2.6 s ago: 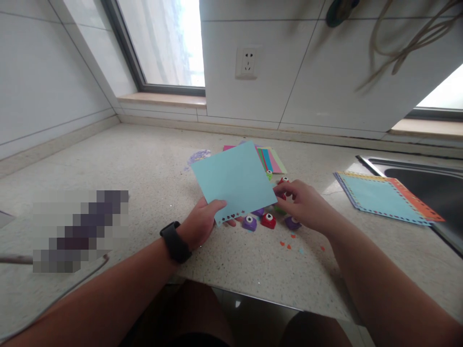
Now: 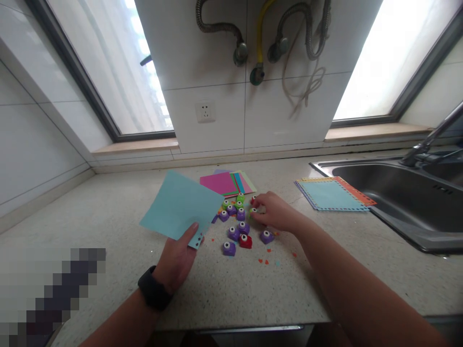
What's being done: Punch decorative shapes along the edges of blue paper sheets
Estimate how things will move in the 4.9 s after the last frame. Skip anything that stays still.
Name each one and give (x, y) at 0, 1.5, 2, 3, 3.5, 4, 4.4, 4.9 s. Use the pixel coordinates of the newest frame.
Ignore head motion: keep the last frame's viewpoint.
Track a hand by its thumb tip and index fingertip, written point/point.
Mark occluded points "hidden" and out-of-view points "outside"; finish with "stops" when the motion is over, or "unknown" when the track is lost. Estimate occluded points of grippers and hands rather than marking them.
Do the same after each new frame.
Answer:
light blue paper sheet: (182, 208) (211, 237) (212, 236) (216, 234) (212, 241) stops
green craft punch: (239, 204) (239, 204) (246, 207) (260, 198) (256, 213) (249, 215) (247, 217) (244, 223)
left hand: (198, 224)/(191, 211) (201, 233)/(206, 227) (202, 232)/(206, 227) (197, 235)/(197, 234) (195, 241)/(199, 235) (198, 242)/(202, 237) (203, 238)/(200, 246) (202, 232)/(202, 235)
right hand: (253, 214)/(254, 213) (245, 199)/(236, 198) (251, 211)/(244, 207) (259, 212)/(264, 189) (257, 228)/(259, 202) (251, 232)/(249, 204) (246, 225)/(243, 209) (242, 221)/(246, 226)

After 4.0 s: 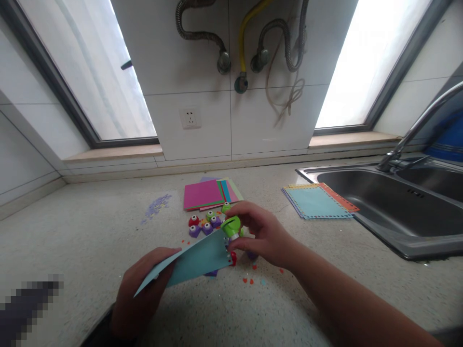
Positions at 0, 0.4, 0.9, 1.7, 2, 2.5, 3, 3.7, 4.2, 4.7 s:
green craft punch: (231, 227) (230, 229) (227, 236) (223, 242) (222, 243) stops
left hand: (172, 262)/(178, 256) (178, 257)/(176, 266) (178, 250)/(180, 252) stops
right hand: (229, 250)/(227, 218) (225, 242)/(224, 222) (222, 236)/(227, 241) (218, 241)/(227, 248) (217, 242)/(228, 249) (218, 242)/(228, 249) (217, 243)/(228, 250) stops

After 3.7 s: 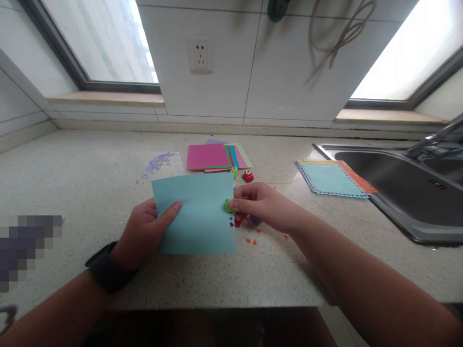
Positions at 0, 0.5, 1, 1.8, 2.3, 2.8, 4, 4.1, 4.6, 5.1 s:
green craft punch: (230, 205) (230, 205) (230, 206) (229, 206) (232, 210) (244, 193) (247, 196) stops
right hand: (227, 205)/(239, 214) (226, 204)/(241, 213) (225, 205)/(242, 212) (222, 208)/(241, 211) (222, 214)/(240, 212) (237, 190)/(242, 198) (244, 184)/(247, 192) (244, 185)/(247, 194) (244, 188)/(249, 198) (254, 174)/(254, 176)

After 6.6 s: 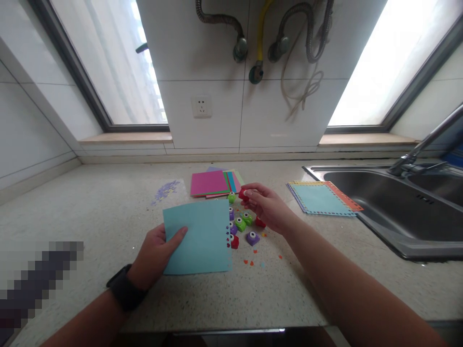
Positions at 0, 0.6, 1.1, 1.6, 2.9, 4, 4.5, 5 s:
red craft punch: (245, 195) (242, 203) (239, 207) (233, 212) (229, 225) (228, 228) stops
left hand: (188, 227)/(188, 227) (184, 233)/(181, 247) (185, 235)/(181, 248) (188, 233)/(183, 239) (190, 233)/(188, 233) stops
right hand: (246, 191)/(244, 189) (242, 217)/(243, 198) (238, 217)/(237, 200) (233, 216)/(232, 211) (226, 225)/(235, 232) (224, 227)/(238, 232) (224, 228)/(237, 232) (223, 231)/(236, 232)

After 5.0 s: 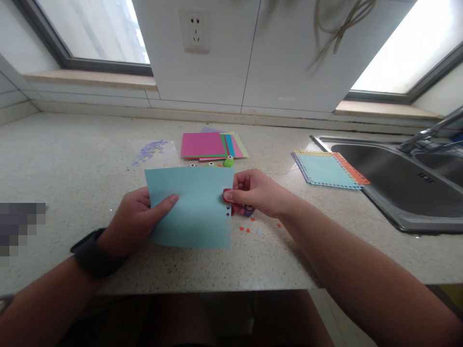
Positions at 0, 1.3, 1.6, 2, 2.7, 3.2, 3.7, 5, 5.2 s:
light blue paper sheet: (191, 207) (188, 202) (188, 203) (188, 202) (188, 200) (184, 198) stops
red craft punch: (228, 196) (252, 163) (250, 170) (251, 172) (252, 172) (252, 174) (252, 174) hidden hidden
purple craft punch: hidden hidden hidden hidden (227, 179) (227, 179) (227, 179) (238, 179) (238, 180)
left hand: (180, 197)/(179, 196) (177, 193)/(177, 194) (176, 193)/(176, 193) (177, 194)/(175, 195) (175, 193)/(173, 194) (172, 188)/(173, 187) (171, 186)/(173, 184) stops
right hand: (220, 196)/(235, 198) (248, 159)/(248, 166) (247, 166)/(247, 174) (247, 168)/(247, 175) (249, 167)/(250, 174) (254, 161)/(257, 174) (240, 171)/(234, 167) (245, 190)/(245, 190) (245, 179)/(239, 178)

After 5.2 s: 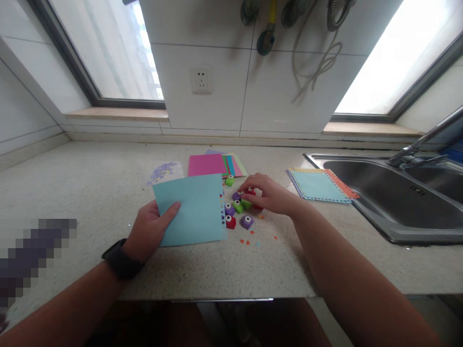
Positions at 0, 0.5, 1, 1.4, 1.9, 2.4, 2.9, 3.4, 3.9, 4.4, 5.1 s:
light blue paper sheet: (192, 210) (193, 210) (194, 213) (195, 215) stops
purple craft punch: (237, 197) (242, 193) (242, 193) (244, 179) (243, 187) (241, 189) (240, 189) (240, 190) (240, 191) (240, 191) (234, 195)
left hand: (181, 203)/(181, 201) (181, 204)/(181, 202) (184, 205)/(184, 205) (186, 207)/(185, 208) (182, 214)/(176, 227) (182, 214)/(176, 229) (180, 214)/(175, 228) (181, 213)/(176, 228) (181, 213)/(175, 229) (181, 213)/(177, 227) (185, 212)/(177, 221)
right hand: (243, 196)/(238, 195) (243, 190)/(243, 195) (245, 190)/(242, 193) (248, 174)/(248, 176) (242, 199)/(247, 182) (240, 200)/(245, 183) (239, 199)/(244, 184) (240, 202)/(244, 185) (241, 202)/(244, 185) (240, 201)/(243, 185) (232, 201)/(231, 192)

